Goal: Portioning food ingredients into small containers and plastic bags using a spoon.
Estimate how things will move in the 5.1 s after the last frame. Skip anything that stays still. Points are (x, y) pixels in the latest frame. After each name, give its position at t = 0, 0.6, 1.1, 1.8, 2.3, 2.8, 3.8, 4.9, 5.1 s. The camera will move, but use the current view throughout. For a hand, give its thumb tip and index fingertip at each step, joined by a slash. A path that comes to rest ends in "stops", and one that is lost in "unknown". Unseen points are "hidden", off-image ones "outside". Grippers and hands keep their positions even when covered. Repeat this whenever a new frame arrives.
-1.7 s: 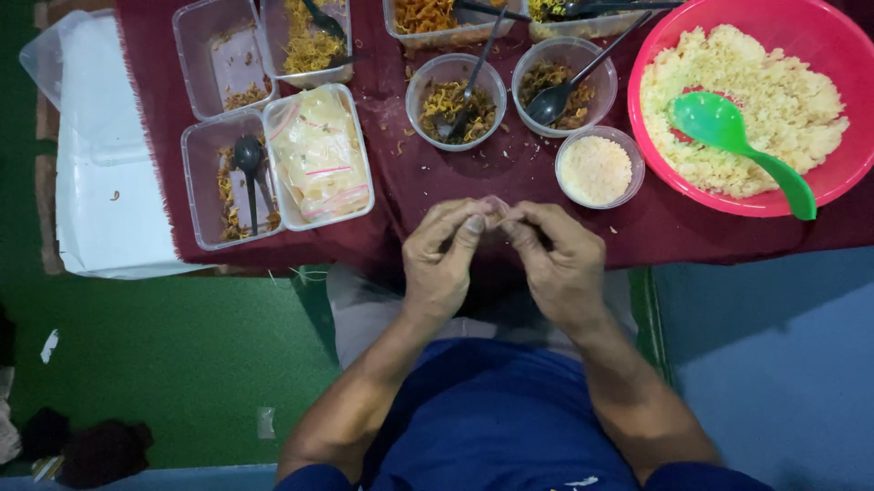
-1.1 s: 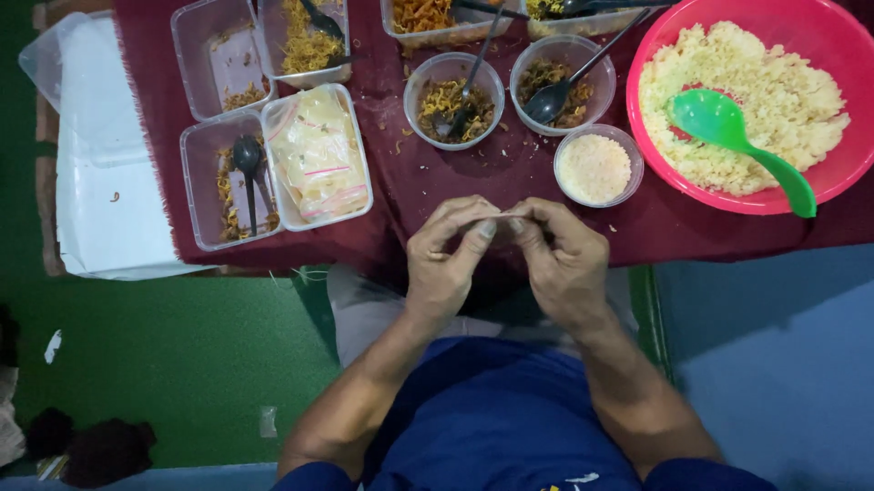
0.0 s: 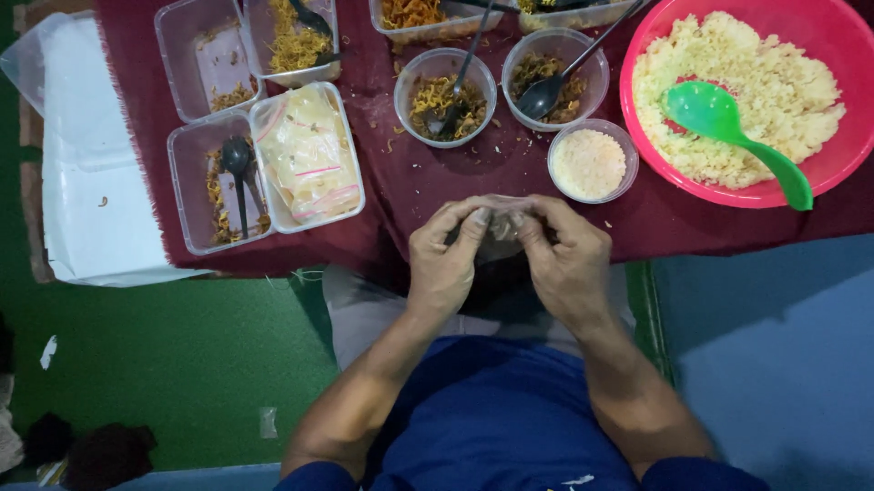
small zip bag with brown filling: (501, 228) (498, 197) (513, 189) stops
small empty clear zip bag: hidden hidden hidden hidden hidden hidden (333, 150) (486, 221) (485, 232)
left hand: (488, 210)/(495, 198) (483, 209)/(477, 186) (489, 209)/(488, 190) (504, 213)/(502, 192) (500, 223)/(492, 214) (496, 228)/(499, 217) (506, 222)/(492, 220) (466, 222)/(470, 213) (469, 225)/(469, 214)
right hand: (515, 211)/(515, 201) (516, 213)/(521, 198) (503, 226)/(506, 199) (516, 229)/(521, 201) (384, 198)/(384, 172) (331, 178)/(330, 159) (350, 127)/(338, 124) (490, 219)/(484, 224) (484, 220)/(478, 214)

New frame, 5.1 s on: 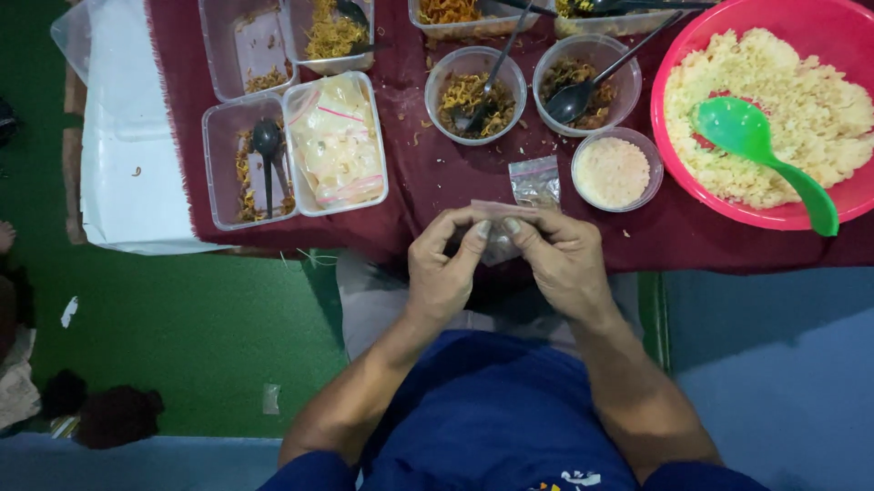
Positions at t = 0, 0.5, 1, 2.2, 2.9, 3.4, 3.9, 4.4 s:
left hand: (484, 224)/(486, 213) (493, 235)/(486, 210) (494, 236)/(489, 213) (491, 229)/(489, 215) (489, 236)/(483, 230) (490, 231)/(485, 220) (487, 238)/(480, 230) (491, 244)/(477, 230)
right hand: (500, 220)/(494, 214) (495, 234)/(501, 236) (498, 231)/(497, 233) (497, 234)/(491, 222) (502, 234)/(504, 238) stops

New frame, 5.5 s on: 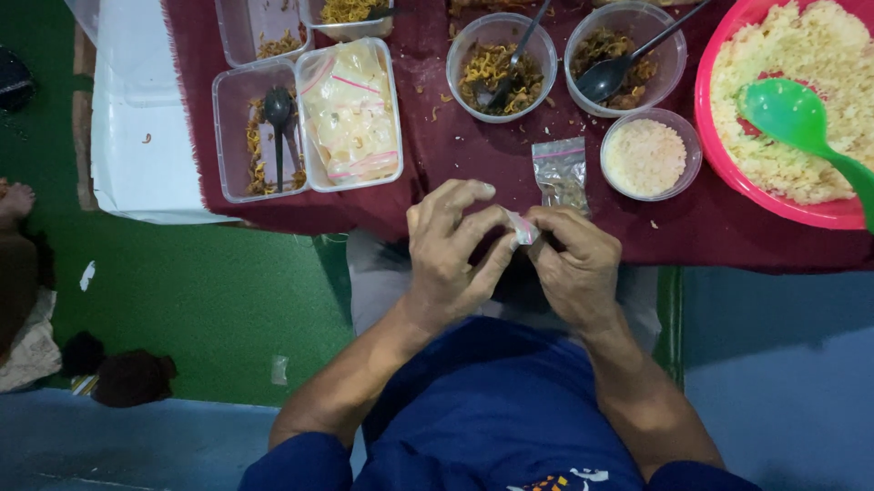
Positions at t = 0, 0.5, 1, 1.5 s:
small empty clear zip bag: (520, 229) (511, 232) (528, 240) (544, 245)
left hand: (516, 230)/(506, 219) (505, 219)/(502, 222) (531, 193)/(536, 195) (541, 215)/(548, 212)
right hand: (523, 221)/(520, 223) (512, 232)/(513, 226) (537, 213)/(527, 204) (554, 214)/(542, 219)

